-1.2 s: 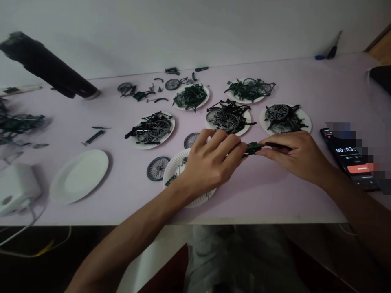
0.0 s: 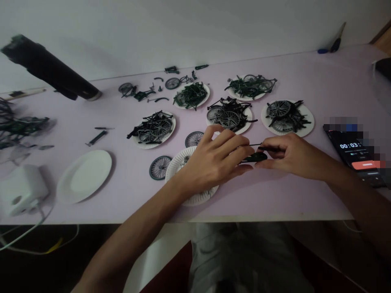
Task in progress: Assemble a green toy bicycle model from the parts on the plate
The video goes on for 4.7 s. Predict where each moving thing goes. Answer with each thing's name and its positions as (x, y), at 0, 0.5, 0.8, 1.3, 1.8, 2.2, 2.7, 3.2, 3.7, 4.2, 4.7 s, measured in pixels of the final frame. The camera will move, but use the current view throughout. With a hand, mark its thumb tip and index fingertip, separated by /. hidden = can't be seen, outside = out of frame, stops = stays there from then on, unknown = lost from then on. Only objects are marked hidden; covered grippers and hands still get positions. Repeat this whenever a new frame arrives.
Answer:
green toy bicycle frame: (255, 157) (256, 153) (254, 153) (252, 148) (253, 148) (255, 152) (250, 155) (248, 155) (248, 151) (248, 148) (245, 152)
left hand: (251, 163)/(252, 154) (242, 151)/(244, 156) (242, 152)/(245, 156) (241, 151)/(243, 155) (236, 150)/(239, 155) (242, 150)/(244, 156) (240, 152)/(252, 152) (243, 155)/(247, 156) (241, 150)/(243, 151) (237, 147)/(238, 148) (187, 123)/(186, 126)
right hand: (255, 163)/(268, 162) (253, 163)/(270, 160) (252, 163)/(262, 160) (255, 161)/(274, 156) (257, 162)/(273, 158) (258, 165)/(276, 161) (256, 165)/(270, 162) (256, 162)/(266, 161) (255, 161)/(261, 157) (255, 158)/(255, 149) (252, 162)/(251, 150)

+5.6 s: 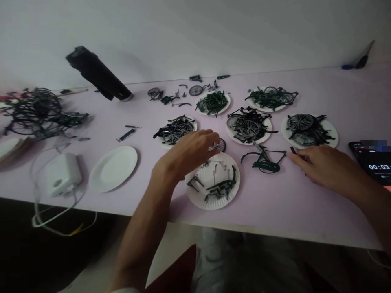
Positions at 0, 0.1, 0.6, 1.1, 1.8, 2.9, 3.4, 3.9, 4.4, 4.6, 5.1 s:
small silver crank rod: hidden hidden hidden hidden (265, 160) (267, 171) (267, 173) (268, 177) (269, 179) (271, 176) (267, 183)
tiny toy pedal piece: hidden hidden hidden hidden hidden (259, 165) (263, 170) (265, 174) stops
left hand: (219, 149)/(218, 147) (222, 155)/(222, 153) (219, 162)/(223, 164) (265, 170)/(268, 172) (221, 160)/(219, 161) (251, 164)/(255, 168) (257, 173)/(259, 175) (258, 175)/(260, 177) (258, 175)/(260, 176) (257, 176)/(260, 177) (258, 176)/(262, 178)
right hand: (288, 157)/(306, 170) (289, 156)/(304, 168) (290, 151)/(305, 161) (273, 171)/(267, 169) (279, 163)/(266, 159) (277, 170)/(263, 168) (276, 172)/(265, 173) (274, 175)/(267, 177) (275, 175)/(267, 176) (279, 172)/(270, 175) (271, 184)/(261, 180)

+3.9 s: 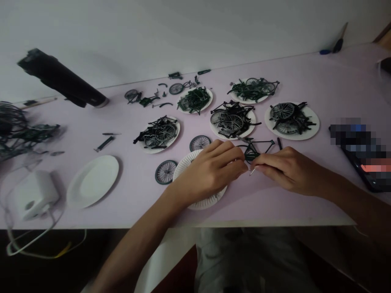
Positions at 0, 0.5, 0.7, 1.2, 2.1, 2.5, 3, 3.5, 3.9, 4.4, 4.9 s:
small silver crank rod: (253, 170) (253, 172) (254, 168) (251, 176) (247, 185) (246, 176) (247, 176) (245, 181) (244, 179) (243, 168) (239, 149)
left hand: (241, 170)/(243, 171) (241, 169)/(243, 170) (240, 170)/(242, 171) (241, 171)/(245, 172) (208, 187)/(209, 181) (200, 177)/(203, 177) (208, 173)/(208, 173) (198, 167)/(205, 167) (176, 168)/(186, 168) (220, 138)/(224, 141) (224, 143)/(231, 146)
right hand: (258, 167)/(252, 170) (258, 168)/(252, 169) (261, 164)/(254, 168) (255, 177)/(246, 174) (252, 186)/(242, 185) (252, 177)/(243, 177) (254, 173)/(248, 177) (248, 179)/(243, 180) (249, 176)/(242, 178) (251, 164)/(244, 166) (248, 150)/(245, 150)

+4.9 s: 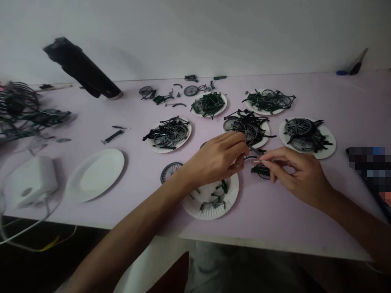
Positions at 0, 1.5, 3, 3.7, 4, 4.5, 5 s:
green toy bicycle frame: (261, 167) (261, 167) (274, 170) (267, 168) (267, 168) (267, 168) (279, 170)
small silver crank rod: (255, 162) (277, 158) (270, 147) (267, 152) (266, 152) (269, 150) (277, 147)
small silver sprocket piece: (246, 157) (260, 163) hidden hidden hidden hidden hidden
left hand: (241, 153)/(248, 158) (260, 173)/(253, 166) (274, 184)/(271, 175) (257, 184)/(257, 181) (225, 192)/(236, 199) (256, 183)/(261, 178) (269, 172)/(269, 173)
right hand: (266, 164)/(263, 164) (272, 166)/(260, 164) (275, 149)/(270, 147) (276, 155)/(266, 152) (272, 155)/(267, 154) (280, 151)/(268, 150) (286, 151)/(273, 148)

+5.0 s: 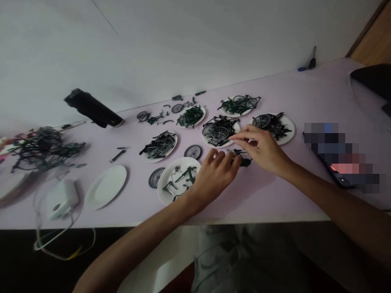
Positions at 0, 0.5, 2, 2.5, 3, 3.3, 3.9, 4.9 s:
green toy bicycle frame: (243, 159) (231, 160) (231, 163) (230, 167) (229, 168) (229, 167) (229, 170) (228, 166)
small silver crank rod: (230, 139) (228, 142) (226, 150) (226, 151) (227, 151) (225, 150) (226, 152) (224, 154)
left hand: (232, 161)/(234, 162) (219, 154)/(226, 152) (221, 162)/(221, 156) (222, 162)/(223, 158) (220, 160)/(216, 163) (219, 161)/(214, 165) (219, 159)/(212, 163) (219, 159)/(213, 162)
right hand: (235, 141)/(228, 140) (234, 141)/(227, 141) (229, 148)/(227, 148) (227, 151)/(226, 151) (227, 150)/(228, 151) (227, 151)/(228, 151) (225, 152)/(229, 153) (223, 156)/(225, 155)

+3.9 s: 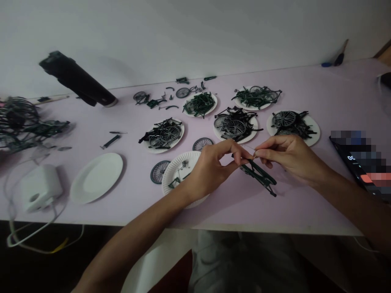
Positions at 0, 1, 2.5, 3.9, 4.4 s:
green toy bicycle frame: (258, 175) (257, 170) (259, 183) stops
small silver crank rod: (254, 153) (251, 155) hidden (248, 162) (247, 161)
left hand: (248, 161)/(239, 166) (247, 161)/(241, 164) (236, 164)/(243, 164) (245, 161)/(240, 160) (242, 170)/(242, 172)
right hand: (254, 154)/(256, 154) (252, 158)/(250, 156) (255, 180)/(248, 186) (256, 166)/(252, 169) (254, 165)/(246, 164)

